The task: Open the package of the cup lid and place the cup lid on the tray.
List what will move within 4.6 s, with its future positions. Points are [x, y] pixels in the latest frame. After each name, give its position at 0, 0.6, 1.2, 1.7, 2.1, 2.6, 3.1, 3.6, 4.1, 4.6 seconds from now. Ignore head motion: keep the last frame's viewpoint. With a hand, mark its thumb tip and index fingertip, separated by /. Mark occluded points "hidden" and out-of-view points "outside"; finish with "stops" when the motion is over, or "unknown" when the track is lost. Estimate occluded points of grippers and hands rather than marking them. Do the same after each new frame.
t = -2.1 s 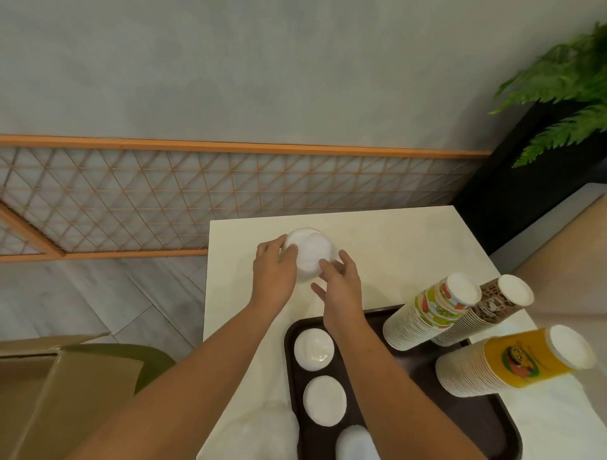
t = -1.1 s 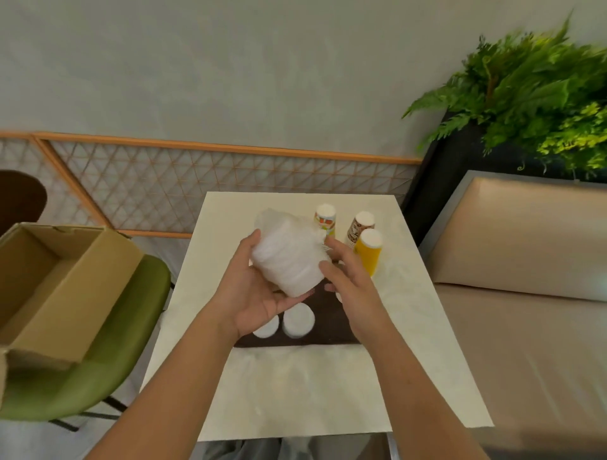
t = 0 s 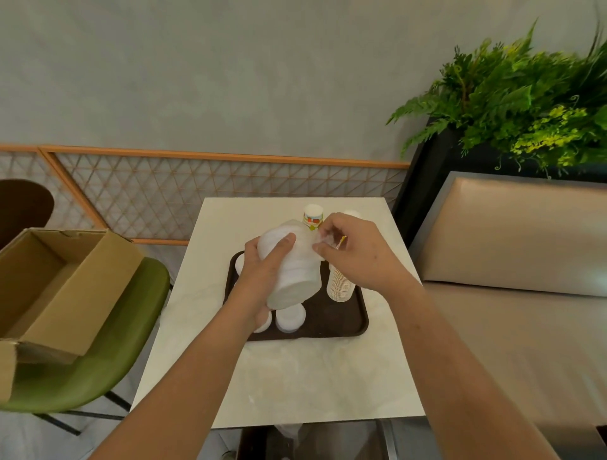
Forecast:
translucent plastic bag: [294, 263] [276, 269] [269, 260] [283, 259] [279, 262] [276, 264] [274, 277] [274, 293] [271, 294] [276, 294]
stack of translucent white cup lids: [291, 267] [272, 273] [263, 264] [281, 265] [278, 275] [275, 287] [272, 297] [270, 316] [266, 322] [271, 326]
left hand: [292, 234]/[272, 236] [284, 251]/[252, 248] [270, 243]/[240, 242] [276, 237]/[255, 246] [273, 238]/[275, 239] [269, 230]/[275, 235] [257, 240]/[264, 238] [251, 259]/[262, 256] [254, 248]/[267, 255] [280, 252]/[278, 269]
right hand: [317, 244]/[322, 240] [339, 215]/[342, 214] [330, 265]/[336, 263] [298, 246]/[295, 239] [290, 243]/[280, 239] [285, 242]/[276, 250] [300, 251]/[285, 243] [292, 263]/[281, 254] [293, 259]/[284, 262] [302, 271]/[295, 269]

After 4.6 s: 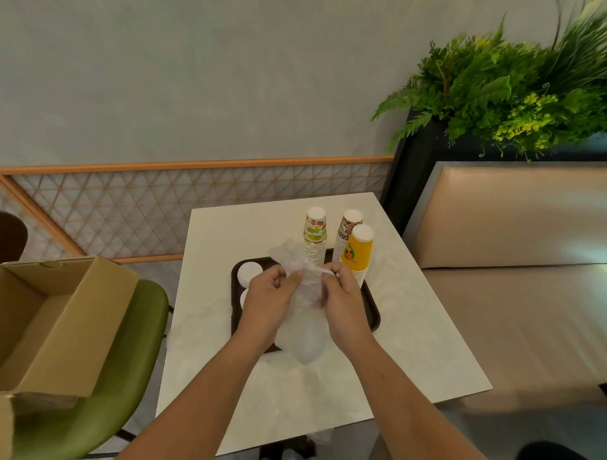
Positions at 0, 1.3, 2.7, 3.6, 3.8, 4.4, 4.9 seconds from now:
translucent plastic bag: [304, 304] [317, 292] [305, 299] [309, 299] [302, 304] [297, 330] [286, 364]
stack of translucent white cup lids: [304, 338] [315, 323] [308, 323] [314, 322] [304, 325] [311, 358] [294, 380]
left hand: [308, 261]/[301, 278] [313, 272]/[316, 276] [291, 283]/[289, 285] [295, 284]/[291, 282] [289, 282]/[283, 282] [270, 319]/[271, 317] [262, 359]/[249, 364]
right hand: [325, 277]/[319, 276] [341, 252]/[337, 268] [324, 275]/[317, 274] [327, 270]/[326, 276] [327, 298]/[332, 297] [326, 309]/[313, 305] [300, 335]/[296, 336]

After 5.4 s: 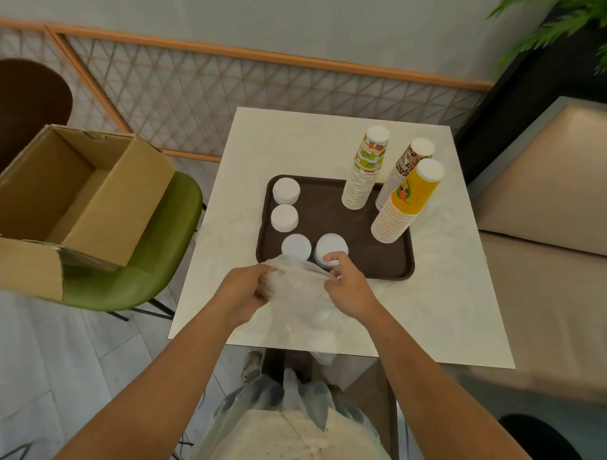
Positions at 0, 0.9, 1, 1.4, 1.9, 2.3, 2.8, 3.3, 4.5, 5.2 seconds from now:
stack of translucent white cup lids: [308, 305] [298, 296] [297, 294] [296, 283] [302, 283] [302, 282] [302, 284] [303, 286] [292, 284] [293, 285]
left hand: [277, 271]/[280, 269] [281, 274]/[275, 266] [280, 271]/[275, 267] [294, 278]/[282, 263] [301, 286]/[286, 263] [308, 294]/[291, 265] [299, 295]/[286, 268] [308, 297]/[294, 258] [276, 266]/[276, 248] [269, 262]/[273, 250]
right hand: [327, 283]/[324, 261] [320, 293]/[306, 274] [317, 291]/[304, 271] [306, 281]/[300, 262] [308, 286]/[312, 269] [307, 288]/[310, 278] [308, 291]/[314, 280] [312, 296]/[308, 286] [302, 296]/[293, 264] [304, 297]/[293, 272]

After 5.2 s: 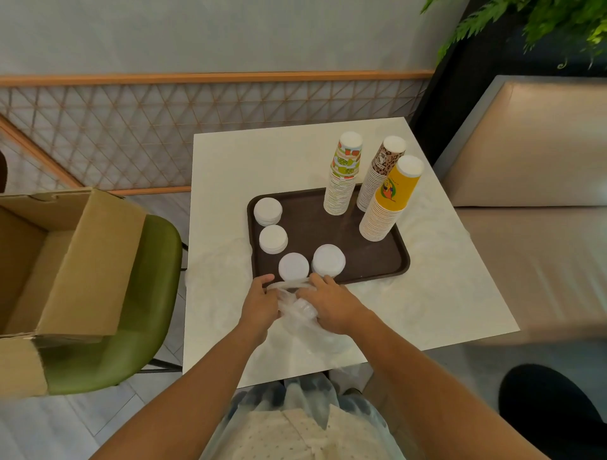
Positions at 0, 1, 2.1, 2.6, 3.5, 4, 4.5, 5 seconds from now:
translucent plastic bag: [297, 308] [296, 312] [317, 322] stops
stack of translucent white cup lids: [302, 306] [304, 305] [339, 270] [306, 259] [339, 224] [329, 221] [300, 221] [258, 229]
left hand: [271, 290]/[272, 276] [270, 303]/[273, 294] [288, 269]/[267, 255] [294, 236]/[295, 243] [331, 203]/[337, 211] [317, 203]/[323, 205] [290, 197]/[294, 206] [245, 210]/[250, 212]
right hand: [315, 315]/[298, 294] [313, 323]/[303, 301] [331, 274]/[338, 256] [296, 265]/[319, 225] [331, 232]/[345, 190] [329, 217]/[327, 191] [316, 185]/[312, 178] [292, 227]/[299, 199]

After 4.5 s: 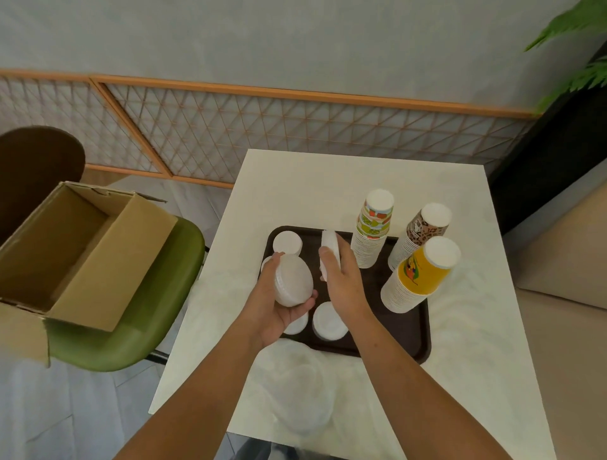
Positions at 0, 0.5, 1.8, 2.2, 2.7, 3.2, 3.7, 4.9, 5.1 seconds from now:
stack of translucent white cup lids: [292, 281] [256, 279] [273, 271] [280, 269] [282, 277] [275, 275] [262, 276] [267, 271] [272, 269]
left hand: [285, 255]/[295, 260] [243, 253]/[253, 252] [258, 242]/[271, 243] [264, 238]/[292, 247] [269, 251]/[290, 256] [262, 248]/[277, 248] [246, 248]/[261, 246] [254, 241]/[270, 241] [255, 239]/[280, 245]
right hand: [319, 248]/[323, 233] [303, 271]/[321, 242] [314, 260]/[312, 237] [264, 279]/[279, 234] [274, 278]/[289, 240] [301, 238]/[326, 213] [306, 256]/[317, 227] [301, 251]/[313, 220] [271, 271]/[275, 231]

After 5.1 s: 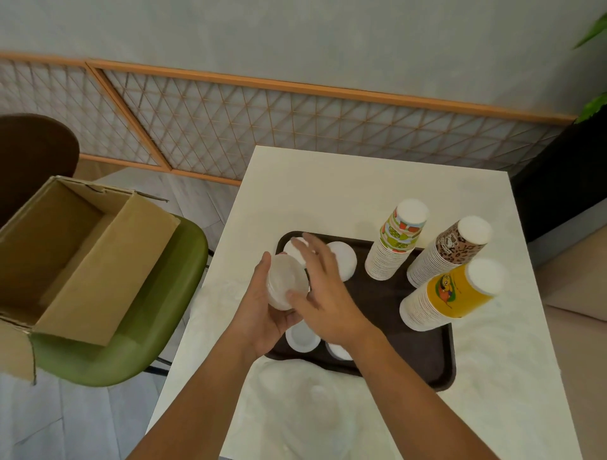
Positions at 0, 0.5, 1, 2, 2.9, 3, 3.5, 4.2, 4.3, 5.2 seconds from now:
translucent plastic bag: [309, 410] [309, 410] [309, 410] [309, 410] [309, 410] [309, 410] [325, 407] [333, 422] [333, 423] [329, 418]
stack of translucent white cup lids: [285, 282] [293, 292] [328, 252] [336, 258] stops
left hand: [271, 253]/[297, 258] [287, 271]/[303, 271] [284, 268]/[298, 271] [306, 324]/[302, 294] [301, 351]/[297, 336] [313, 380]/[312, 368] [329, 415]/[325, 389] outside/[324, 400] outside/[324, 398] outside/[330, 399]
right hand: [290, 290]/[294, 243] [284, 307]/[297, 258] [316, 256]/[341, 225] [319, 261]/[334, 235] [331, 278]/[346, 249] [334, 302]/[336, 283] [337, 421]/[329, 410] [349, 441]/[344, 400] [355, 430]/[348, 405] [346, 411]/[346, 406]

